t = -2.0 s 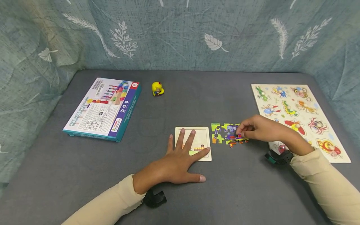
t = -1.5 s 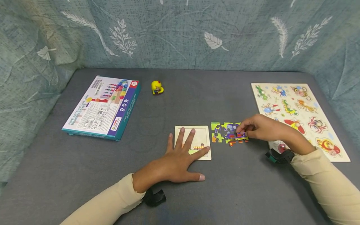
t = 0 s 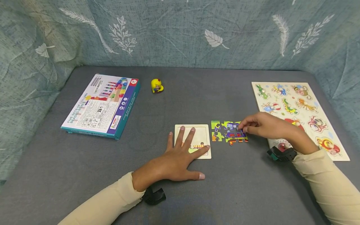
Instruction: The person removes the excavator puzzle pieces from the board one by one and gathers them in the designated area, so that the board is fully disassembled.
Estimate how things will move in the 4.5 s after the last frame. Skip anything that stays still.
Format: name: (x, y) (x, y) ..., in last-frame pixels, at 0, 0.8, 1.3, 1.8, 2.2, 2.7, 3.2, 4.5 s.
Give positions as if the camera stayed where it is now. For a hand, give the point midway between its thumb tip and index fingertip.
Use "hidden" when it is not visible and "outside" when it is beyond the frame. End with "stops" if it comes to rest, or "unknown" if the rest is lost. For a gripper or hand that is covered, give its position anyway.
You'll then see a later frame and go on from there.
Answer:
left hand: (200, 159) (199, 159) (187, 160) (179, 165) unknown
right hand: (232, 129) (216, 126) (206, 127) (194, 129) (185, 135) (180, 137) (178, 140) (175, 143)

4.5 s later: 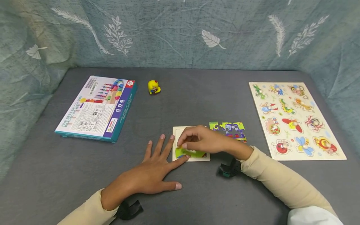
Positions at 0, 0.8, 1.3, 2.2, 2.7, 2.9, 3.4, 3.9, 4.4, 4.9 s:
green and blue corner puzzle piece: (181, 152) (182, 152) (181, 153) (186, 144) (187, 144) (188, 143) (198, 143) (208, 141) (214, 147) (218, 147)
right hand: (174, 146) (175, 146) (174, 148) (179, 137) (178, 137) (179, 135) (189, 135) (199, 134) (204, 140) (209, 140)

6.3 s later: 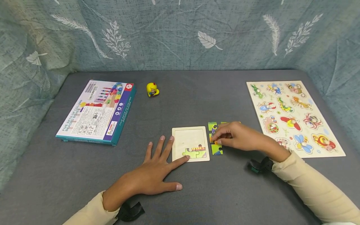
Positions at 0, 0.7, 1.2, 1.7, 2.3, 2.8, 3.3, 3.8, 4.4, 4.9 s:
right hand: (206, 141) (206, 140) (201, 135) (192, 134) (185, 140) (184, 145) (183, 145) (184, 144) (183, 145) (183, 147)

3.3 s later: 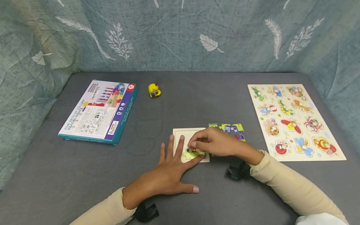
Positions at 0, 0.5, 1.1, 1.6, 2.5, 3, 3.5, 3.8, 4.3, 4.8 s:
green edge puzzle piece: (191, 154) (191, 154) (191, 154) (192, 154) (191, 154) (195, 151) (202, 149) (208, 149) (217, 148) (222, 147)
right hand: (183, 146) (184, 145) (184, 146) (184, 148) (184, 148) (187, 146) (195, 144) (200, 144) (207, 142) (212, 142)

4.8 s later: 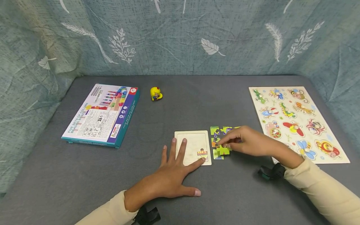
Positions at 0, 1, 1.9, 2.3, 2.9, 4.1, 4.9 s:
green edge puzzle piece: (224, 150) (229, 153) (231, 155) stops
right hand: (213, 145) (220, 147) (222, 150) (223, 150) (223, 149) (225, 151) (213, 144)

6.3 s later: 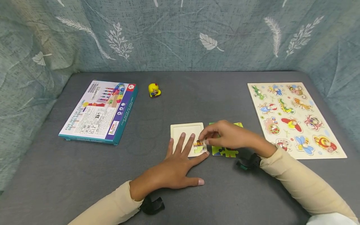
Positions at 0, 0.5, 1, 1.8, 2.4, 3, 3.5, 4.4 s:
green and orange corner puzzle piece: (199, 148) (199, 148) (199, 148) (199, 147) (197, 148) (200, 145) (204, 144) (218, 138)
right hand: (195, 141) (192, 140) (192, 141) (191, 139) (189, 145) (191, 141) (196, 138) (210, 133)

